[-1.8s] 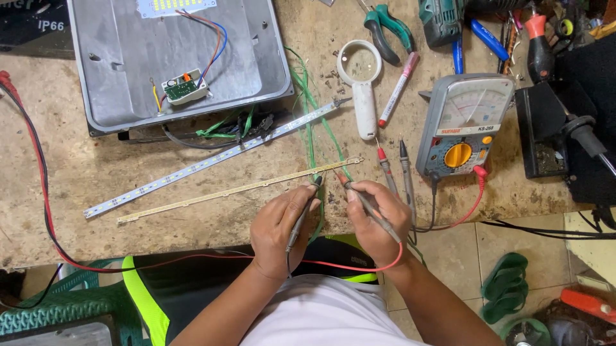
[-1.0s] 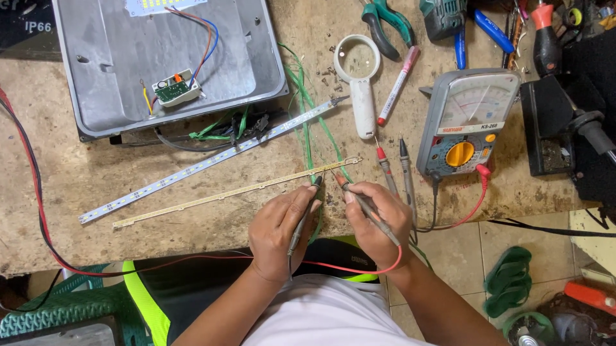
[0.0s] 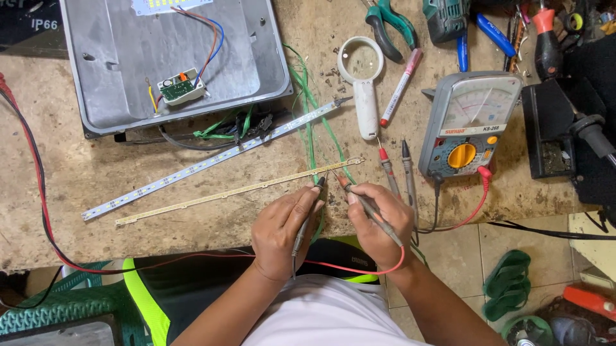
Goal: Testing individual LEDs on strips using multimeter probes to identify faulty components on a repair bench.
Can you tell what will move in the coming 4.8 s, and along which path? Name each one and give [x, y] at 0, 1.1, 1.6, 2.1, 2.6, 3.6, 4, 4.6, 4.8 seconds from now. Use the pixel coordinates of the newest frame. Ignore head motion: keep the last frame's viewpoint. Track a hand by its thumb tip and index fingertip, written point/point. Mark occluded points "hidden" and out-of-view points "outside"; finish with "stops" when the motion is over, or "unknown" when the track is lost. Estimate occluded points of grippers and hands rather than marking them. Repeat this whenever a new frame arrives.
black-tipped test probe: [306, 219] [290, 231] [78, 316] outside outside stops
red-tipped test probe: [372, 211] [379, 208] [340, 220] [53, 213] [58, 180] stops
thin yellowish LED strip: [239, 190] [239, 190] [239, 190] [239, 190] [239, 190] [262, 196] [285, 212] [302, 211] [303, 210]
left hand: [324, 200]/[320, 187] [304, 222]/[295, 208] [78, 296]/[61, 293] outside outside [108, 239]/[94, 221] [130, 234]/[132, 230] [141, 239]/[145, 227] [148, 239]/[149, 228]
right hand: [354, 197]/[353, 192] [358, 193]/[360, 183] [320, 210]/[325, 201] [51, 218]/[8, 215] [157, 208]/[155, 201] [247, 201]/[249, 203] [255, 223]/[260, 220] [289, 228]/[284, 224] [292, 225]/[287, 223]

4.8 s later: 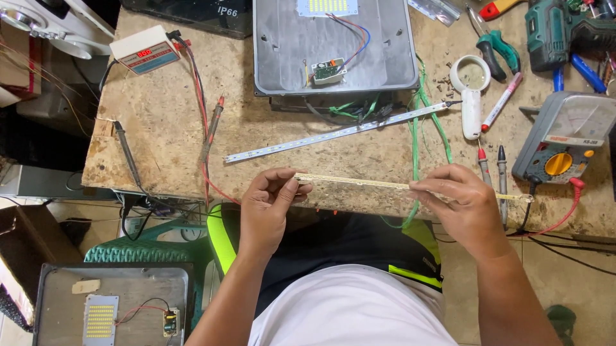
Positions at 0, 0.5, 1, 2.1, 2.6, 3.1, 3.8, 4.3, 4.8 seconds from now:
thin yellowish LED strip: [412, 187] [407, 188] [407, 191] [387, 184] [377, 180] [372, 181] [378, 181] stops
left hand: [293, 181]/[292, 175] [292, 174]/[317, 168] [298, 172]/[340, 178] unknown
right hand: [414, 191]/[413, 188] [410, 191]/[410, 192] [413, 203]/[412, 188] [385, 179]/[386, 182] [369, 186]/[373, 176] [365, 186]/[368, 176] [373, 183]/[377, 171] [379, 175]/[380, 171] [383, 173]/[381, 171]

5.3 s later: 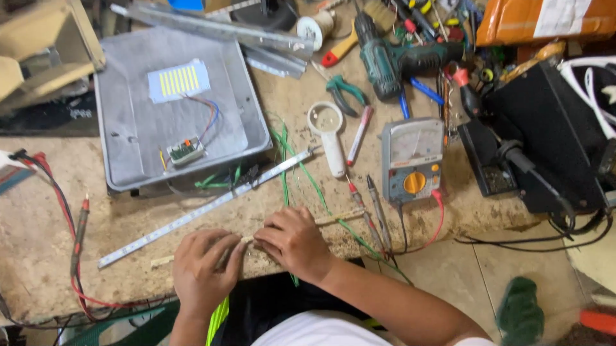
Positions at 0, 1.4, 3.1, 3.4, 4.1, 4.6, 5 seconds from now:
thin yellowish LED strip: [260, 237] [260, 255] hidden [255, 231] [179, 242] stops
small white bowl with red flower pattern: outside outside outside [313, 105] [252, 207] stops
round white LED board: outside outside outside [308, 105] [248, 206] [245, 209] [264, 189]
right hand: [253, 245]/[256, 236] [254, 247]/[254, 236] outside [346, 101]/[346, 88] [282, 206]/[279, 186] [251, 206]/[225, 192] [278, 186]/[277, 178]

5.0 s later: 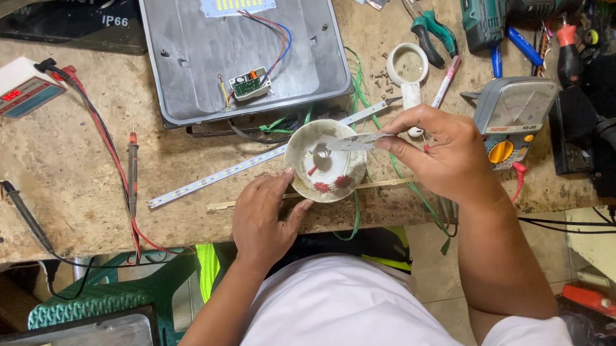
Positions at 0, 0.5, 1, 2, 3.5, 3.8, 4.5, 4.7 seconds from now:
thin yellowish LED strip: [312, 194] [312, 194] [312, 194] [312, 194] hidden [333, 201] [314, 191] [334, 201]
small white bowl with red flower pattern: [325, 161] [327, 163] [327, 163] [326, 163] outside outside hidden hidden
round white LED board: [356, 142] [361, 138] [360, 149] [325, 162] outside outside hidden hidden
left hand: [309, 202]/[290, 169] [316, 207]/[296, 178] [343, 210]/[324, 182] [259, 227]/[243, 207] unknown
right hand: [383, 141]/[386, 132] [380, 137]/[388, 130] [380, 153]/[385, 144] [352, 138]/[349, 126] outside outside [466, 14]/outside [439, 142]/[452, 125]

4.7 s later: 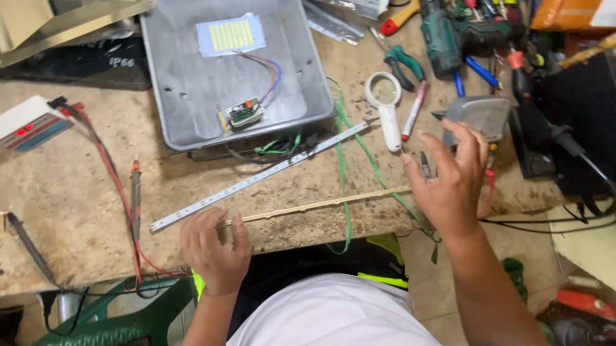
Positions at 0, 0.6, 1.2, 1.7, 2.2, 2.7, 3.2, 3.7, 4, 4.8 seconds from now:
thin yellowish LED strip: [320, 205] [327, 207] [325, 205] [340, 190] [339, 188] [342, 189] [360, 187] [397, 150] [398, 138] [390, 120]
white LED strip: [261, 175] [261, 175] [261, 175] [261, 175] [261, 175] [261, 175] [261, 175] [260, 175] [261, 176] [262, 201]
left hand: [234, 216]/[225, 212] [239, 212]/[229, 208] [239, 212]/[233, 211] [245, 209]/[240, 207] [236, 214]/[235, 202] [244, 215]/[238, 203] [237, 212]/[233, 204] [249, 194]/[244, 181] [254, 187]/[251, 178] [103, 230]/[93, 225]
right hand: [411, 152]/[419, 136] [461, 165]/[491, 139] [336, 211]/[336, 200] [353, 191]/[352, 185] [354, 189]/[354, 182] [358, 192]/[356, 184] [382, 190]/[380, 183] [435, 172]/[439, 165] [429, 169]/[432, 162] [414, 141]/[413, 123]

